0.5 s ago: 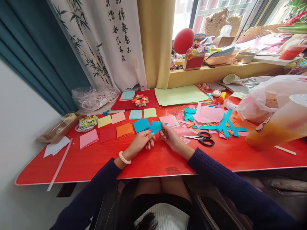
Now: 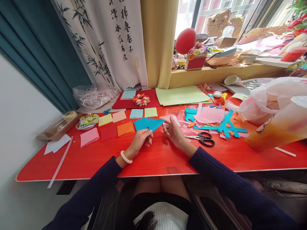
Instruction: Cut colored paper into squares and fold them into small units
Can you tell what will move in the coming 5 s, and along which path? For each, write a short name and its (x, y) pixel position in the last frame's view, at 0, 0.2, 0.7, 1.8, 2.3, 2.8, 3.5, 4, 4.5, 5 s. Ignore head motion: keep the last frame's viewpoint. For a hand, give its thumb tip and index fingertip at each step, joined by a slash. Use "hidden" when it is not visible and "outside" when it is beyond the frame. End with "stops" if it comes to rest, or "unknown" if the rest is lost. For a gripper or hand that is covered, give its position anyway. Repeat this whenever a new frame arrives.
blue origami paper square: (155, 125) (154, 124) (158, 126) (153, 125) (153, 126) (153, 126) (154, 127) (153, 127) (155, 133) (157, 127)
left hand: (152, 130)/(152, 137) (152, 129)/(152, 136) (153, 131)/(151, 139) (153, 130)/(151, 125) (152, 130)/(151, 126) (152, 130)/(152, 127) (153, 129)/(152, 130) (152, 130)/(150, 126) stops
right hand: (169, 117)/(164, 125) (163, 122)/(163, 127) (168, 118)/(162, 121) (159, 126)/(158, 127) (158, 126)/(159, 129) (158, 127)/(159, 130) (160, 121)/(158, 131) (156, 129)/(156, 123) (155, 132)/(156, 135) (161, 121)/(157, 129)

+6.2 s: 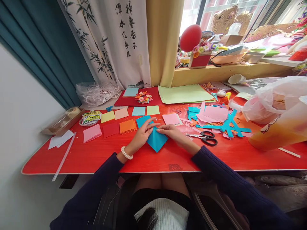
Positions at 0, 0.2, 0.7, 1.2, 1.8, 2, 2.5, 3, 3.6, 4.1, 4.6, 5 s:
blue origami paper square: (157, 139) (158, 138) (161, 131) (160, 129) (156, 130) (155, 131) stops
left hand: (155, 128)/(157, 119) (154, 130)/(158, 121) (158, 137)/(162, 136) (157, 131)/(157, 132) (155, 127)/(153, 131) (155, 127)/(154, 126) (156, 128)/(155, 129) (156, 127)/(154, 130) (156, 126)/(154, 131) (156, 128)/(153, 131) (160, 135)/(155, 137) (159, 135)/(155, 138)
right hand: (157, 130)/(156, 133) (158, 128)/(158, 131) (162, 124)/(160, 123) (160, 126)/(157, 125) (155, 133)/(152, 130) (156, 132)/(153, 130) (156, 131)/(154, 130) (156, 132)/(154, 132) (156, 132)/(154, 132) (156, 132)/(156, 133) stops

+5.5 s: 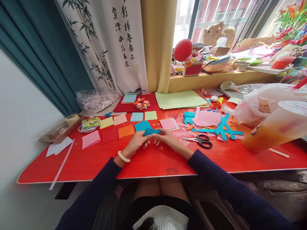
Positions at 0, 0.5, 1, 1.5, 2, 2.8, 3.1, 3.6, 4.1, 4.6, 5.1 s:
blue origami paper square: (151, 132) (152, 131) (153, 130) stops
left hand: (155, 134)/(151, 139) (155, 133)/(151, 140) (155, 133)/(150, 139) (153, 132)/(151, 139) (152, 132)/(151, 139) (150, 129)/(149, 138) (154, 133)/(149, 138) (152, 131)/(152, 136) (152, 129)/(152, 136) (151, 132)/(151, 130) (153, 135)/(151, 123)
right hand: (152, 135)/(151, 137) (152, 131)/(152, 141) (155, 127)/(158, 141) (157, 126)/(161, 140) (160, 125)/(163, 137) (164, 122)/(163, 134) (159, 125)/(162, 134) (166, 121)/(165, 130) (159, 126)/(161, 132) (161, 124)/(162, 130) (152, 136)/(156, 133)

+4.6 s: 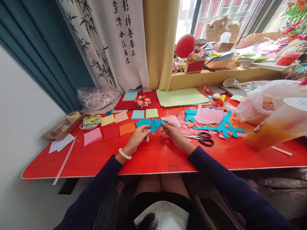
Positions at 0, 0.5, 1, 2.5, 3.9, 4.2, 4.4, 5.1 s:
left hand: (152, 130)/(152, 127) (154, 132)/(152, 121) (152, 129)/(151, 124) (155, 133)/(157, 133) (153, 131)/(150, 132) (155, 131)/(150, 125) (156, 130)/(153, 130) (155, 130)/(152, 133)
right hand: (162, 121)/(163, 127) (154, 133)/(157, 130) (158, 129)/(158, 132) (159, 126)/(157, 126) (156, 133)/(153, 130) stops

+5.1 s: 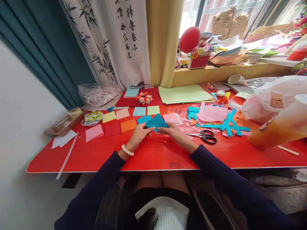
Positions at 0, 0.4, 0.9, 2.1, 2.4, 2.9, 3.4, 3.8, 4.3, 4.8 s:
left hand: (156, 127)/(153, 130) (156, 127)/(153, 131) (156, 127)/(153, 131) (154, 125)/(151, 130) (154, 125)/(150, 130) (157, 126)/(154, 128) (155, 123)/(153, 130) (150, 121)/(148, 129) (153, 123)/(150, 117) (154, 125)/(154, 121)
right hand: (158, 128)/(156, 126) (158, 128)/(156, 126) (157, 128)/(156, 126) (155, 127)/(154, 134) (155, 127)/(156, 135) (156, 127)/(163, 137) (155, 127)/(164, 137) (155, 128)/(160, 137) (159, 124)/(162, 131) (164, 119)/(159, 124)

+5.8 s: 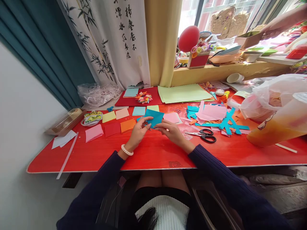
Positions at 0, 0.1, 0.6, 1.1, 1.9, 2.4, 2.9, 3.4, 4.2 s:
left hand: (152, 124)/(153, 118) (152, 125)/(154, 119) (154, 127)/(157, 122) (155, 126)/(158, 121) (156, 126)/(145, 111) (154, 124)/(152, 124) stops
right hand: (157, 128)/(154, 129) (158, 128)/(155, 129) (158, 126)/(158, 129) (158, 125)/(159, 126) (157, 126)/(158, 131) stops

